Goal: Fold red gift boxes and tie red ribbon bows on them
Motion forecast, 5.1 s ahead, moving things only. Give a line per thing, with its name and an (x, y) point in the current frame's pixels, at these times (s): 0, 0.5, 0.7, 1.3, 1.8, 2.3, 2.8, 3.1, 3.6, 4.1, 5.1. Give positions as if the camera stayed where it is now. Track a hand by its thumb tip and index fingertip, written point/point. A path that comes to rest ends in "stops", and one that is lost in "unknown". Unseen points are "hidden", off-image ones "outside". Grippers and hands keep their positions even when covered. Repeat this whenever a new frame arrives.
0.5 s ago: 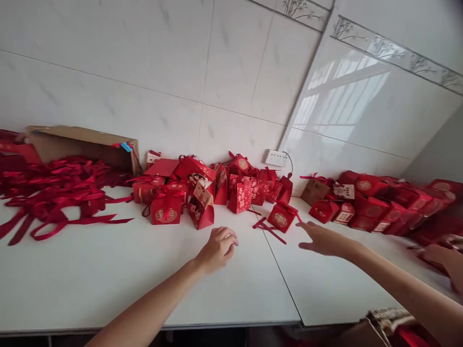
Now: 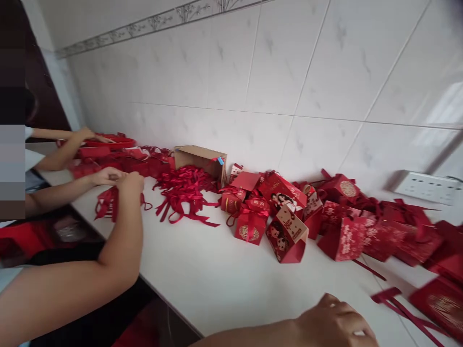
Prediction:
red gift box with gold round emblem and ribbon bow: (441, 306) (378, 285) (351, 276) (336, 316) (331, 318) (336, 338) outside outside outside outside outside
left hand: outside (346, 309)/(348, 305) (309, 259)/(306, 254) (313, 250)/(304, 239) (318, 287)/(301, 297) outside outside outside (341, 340)/(336, 344) outside/(338, 346) (326, 337)/outside

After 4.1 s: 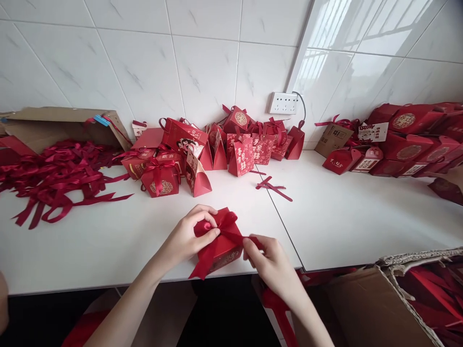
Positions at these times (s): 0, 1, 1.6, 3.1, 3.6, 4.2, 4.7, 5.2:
red gift box with gold round emblem and ribbon bow: (219, 241) (224, 243) (227, 245) (232, 245) (232, 244) (231, 245) stops
left hand: (216, 227)/(213, 229) (201, 229)/(190, 251) (203, 226)/(191, 247) (226, 236)/(224, 236) (227, 236)/(224, 237) (226, 236)/(223, 236) (209, 228)/(193, 246) (206, 229)/(198, 249)
right hand: (240, 237)/(247, 263) (241, 218)/(249, 236) (249, 222)/(253, 238) (242, 265)/(258, 246) (253, 227)/(255, 224) (263, 235)/(268, 255) (238, 218)/(255, 235) (252, 227)/(256, 243)

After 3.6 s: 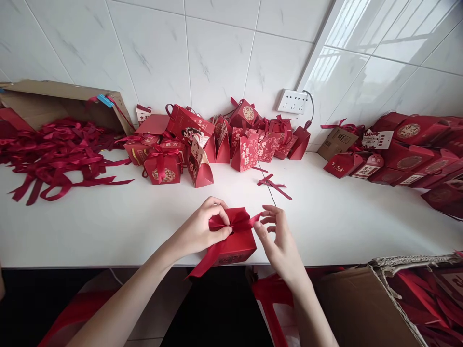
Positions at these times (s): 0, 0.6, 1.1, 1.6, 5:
left hand: (229, 227)/(226, 228) (228, 227)/(226, 227) (213, 218)/(195, 234) (210, 220)/(200, 238) (217, 238)/(219, 246)
right hand: (256, 220)/(257, 218) (265, 229)/(268, 249) (242, 211)/(257, 228) (255, 221)/(257, 237) unknown

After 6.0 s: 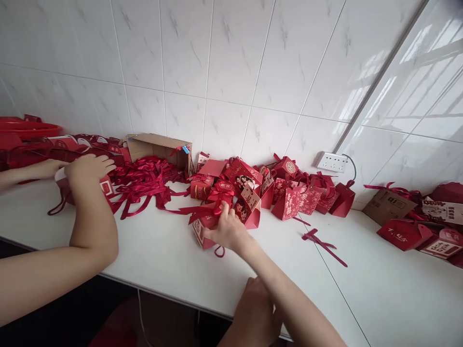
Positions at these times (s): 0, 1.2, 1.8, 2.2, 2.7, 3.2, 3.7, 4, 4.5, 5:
red gift box with Chinese characters, cord handles and ribbon: (208, 227) (288, 251) (285, 249) (281, 247) (278, 246) (285, 250) (289, 249) (290, 250) (319, 278) (340, 296)
right hand: (204, 231)/(223, 203) (300, 228)/(306, 241) (303, 229)/(305, 243) (301, 228)/(303, 241) (299, 226)/(303, 237) (302, 229)/(305, 243) (313, 263)/(307, 288) (310, 258)/(309, 275) (401, 199)/(366, 204) (440, 183)/(368, 192)

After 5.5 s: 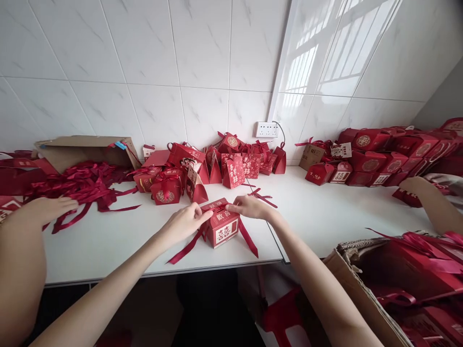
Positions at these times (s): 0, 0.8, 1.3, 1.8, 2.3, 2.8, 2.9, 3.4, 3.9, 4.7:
left hand: (211, 211)/(200, 216) (204, 217)/(203, 226) (208, 219)/(202, 225) (208, 213)/(197, 229) (204, 215)/(194, 233) (203, 219)/(191, 228) (203, 219)/(190, 228) (202, 223)/(191, 233) (206, 217)/(193, 226) (213, 211)/(212, 219)
right hand: (224, 208)/(238, 209) (234, 219)/(241, 229) (235, 210)/(239, 227) (230, 212)/(239, 224) (231, 217)/(240, 224) (232, 217)/(242, 225) (232, 218)/(242, 227) (235, 222)/(244, 228) (225, 212)/(222, 219) (220, 216)/(218, 212)

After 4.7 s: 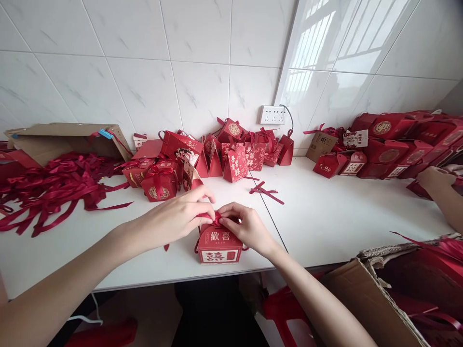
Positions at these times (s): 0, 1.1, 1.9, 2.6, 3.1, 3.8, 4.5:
left hand: (212, 217)/(211, 225) (220, 219)/(222, 223) (218, 214)/(223, 223) (203, 216)/(199, 230) (211, 228)/(207, 233) (210, 233)/(208, 235) (210, 227)/(201, 239)
right hand: (221, 220)/(218, 215) (224, 218)/(226, 221) (230, 222)/(226, 221) (245, 220)/(240, 227) (227, 224)/(246, 238) (229, 232)/(242, 236) (228, 230)/(240, 238)

